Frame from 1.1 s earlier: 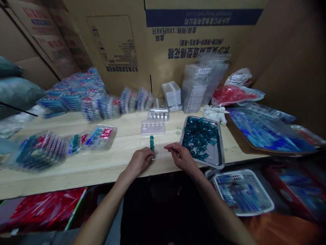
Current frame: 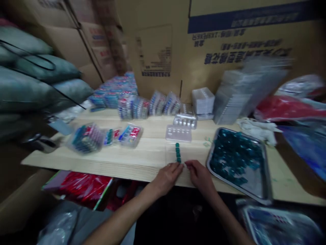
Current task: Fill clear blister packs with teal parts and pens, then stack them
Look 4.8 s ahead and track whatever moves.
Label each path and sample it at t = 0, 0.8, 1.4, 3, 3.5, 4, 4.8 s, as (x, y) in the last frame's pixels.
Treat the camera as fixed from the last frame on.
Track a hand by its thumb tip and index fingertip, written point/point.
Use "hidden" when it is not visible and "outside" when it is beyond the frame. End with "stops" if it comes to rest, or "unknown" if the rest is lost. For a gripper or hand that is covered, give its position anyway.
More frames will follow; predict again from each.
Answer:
clear blister insert with a row of teal squares: (178, 152) (174, 173) (132, 144) (167, 147) (173, 151) (174, 156) (168, 155)
blister pack with blue pen and red parts: (130, 134) (136, 143) (130, 147) stops
short stack of blister packs with pens and red parts: (130, 137) (136, 148) (129, 152) stops
small pale green square piece: hidden hidden hidden hidden hidden (135, 145) (144, 157)
left hand: (174, 173)/(182, 167) (134, 147)/(136, 140) (112, 145)/(118, 144) (135, 154)/(137, 158) (134, 155)/(134, 153) (135, 147)/(136, 141) (144, 158)/(144, 153)
right hand: (190, 166)/(184, 163) (185, 192)/(179, 192) (151, 134)/(155, 127) (178, 142)/(180, 138) (183, 145)/(185, 141) (180, 148)/(175, 140) (147, 161)/(147, 160)

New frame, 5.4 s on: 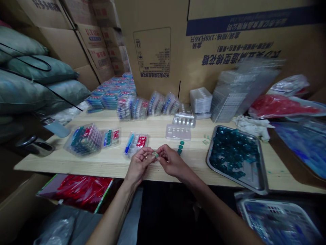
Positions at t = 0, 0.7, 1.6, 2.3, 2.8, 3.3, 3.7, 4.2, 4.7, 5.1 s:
small pale green square piece: (155, 154) (160, 152) (168, 147) (162, 154) (163, 156) (152, 164) (156, 161) (161, 151) (164, 153) (163, 156)
left hand: (156, 157)/(152, 151) (161, 152)/(160, 148) (163, 154)/(161, 152) (164, 153)/(162, 149) (145, 152)/(149, 150) (138, 153)/(138, 153) (137, 144)/(133, 143) (159, 151)/(156, 148) (161, 151)/(160, 149) (163, 157)/(164, 153)
right hand: (156, 158)/(156, 154) (163, 156)/(162, 155) (171, 149)/(169, 151) (169, 159)/(161, 152) (163, 158)/(164, 159) (155, 165)/(155, 166) (158, 164)/(160, 164) (163, 154)/(163, 153) (165, 155)/(166, 155) (165, 157)/(165, 156)

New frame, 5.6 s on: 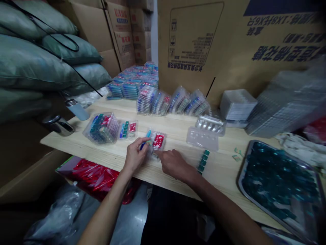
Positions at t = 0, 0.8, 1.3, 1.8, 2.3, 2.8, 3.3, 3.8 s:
clear blister insert with a row of teal squares: (203, 163) (203, 163) (203, 163) (203, 163) (203, 163) (203, 163) (203, 163) (210, 167)
left hand: (147, 144)/(149, 139) (153, 151)/(159, 150) (151, 145)/(155, 147) (152, 146)/(155, 148) (147, 152)/(156, 152) (143, 154)/(156, 153) (143, 155)/(156, 153) (190, 170)/(192, 163)
right hand: (164, 162)/(156, 157) (169, 155)/(163, 152) (189, 166)/(182, 164) (201, 174)/(193, 170) (166, 159)/(156, 154) (165, 160)/(154, 151) (191, 156)/(179, 148) (209, 209)/(202, 187)

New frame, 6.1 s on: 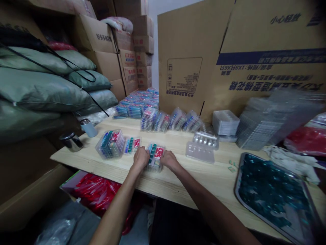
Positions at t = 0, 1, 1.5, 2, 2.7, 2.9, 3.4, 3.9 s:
clear blister insert with a row of teal squares: (153, 152) (135, 144) (128, 141) (129, 142) (132, 141) stops
blister pack with blue pen and red parts: (155, 153) (139, 146) (132, 143) (132, 144) (134, 141) stops
stack of empty clear blister inserts: (200, 152) (200, 152) (200, 152) (200, 152) (200, 152) (200, 152) (203, 150) (214, 163)
left hand: (148, 150)/(148, 152) (133, 155)/(134, 148) (135, 154)/(133, 147) (137, 154)/(134, 147) (165, 162)/(160, 153) (169, 159)/(165, 149) (201, 160)/(206, 145) (218, 158)/(211, 153)

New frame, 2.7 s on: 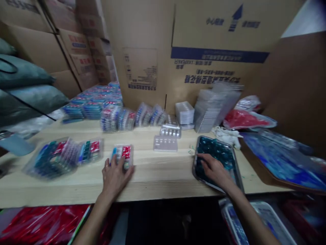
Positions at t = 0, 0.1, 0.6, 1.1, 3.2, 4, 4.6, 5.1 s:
stack of empty clear blister inserts: (166, 144) (166, 144) (168, 143) (175, 153) hidden (162, 145) stops
single clear blister insert: hidden hidden hidden (193, 151) (152, 152) (168, 171) (187, 169) (187, 169)
left hand: (129, 165)/(124, 156) (134, 160)/(129, 151) (166, 153)/(169, 137) (175, 149)/(171, 146) (149, 155)/(149, 154) (179, 171)/(175, 168) (203, 166)/(204, 165) unknown
right hand: (203, 161)/(196, 155) (211, 163)/(204, 156) (196, 169)/(187, 161) (184, 154)/(173, 149) unknown

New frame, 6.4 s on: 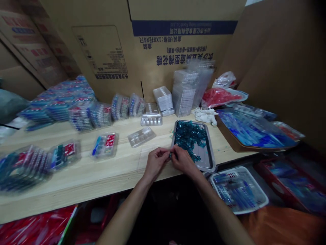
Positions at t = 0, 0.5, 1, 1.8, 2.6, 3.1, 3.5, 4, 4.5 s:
small teal square piece: (170, 154) (153, 145) (156, 149) (153, 145) (153, 145) (153, 145) (153, 145) (153, 145) hidden
small teal square piece: hidden hidden hidden hidden (170, 139) (166, 142) (152, 148) hidden hidden
left hand: (171, 153)/(171, 153) (151, 144)/(154, 144) (156, 149)/(158, 149) (170, 147)/(173, 147) (169, 138)/(169, 138) (166, 143)/(165, 141) (151, 146)/(154, 145) (152, 151)/(157, 151) (162, 144)/(162, 142)
right hand: (173, 155)/(170, 154) (189, 145)/(185, 144) (191, 146)/(187, 145) (188, 147)/(186, 145) (171, 142)/(170, 142) (165, 141)/(165, 142) (182, 150)/(179, 145) (182, 150)/(178, 146) (162, 148)/(158, 142)

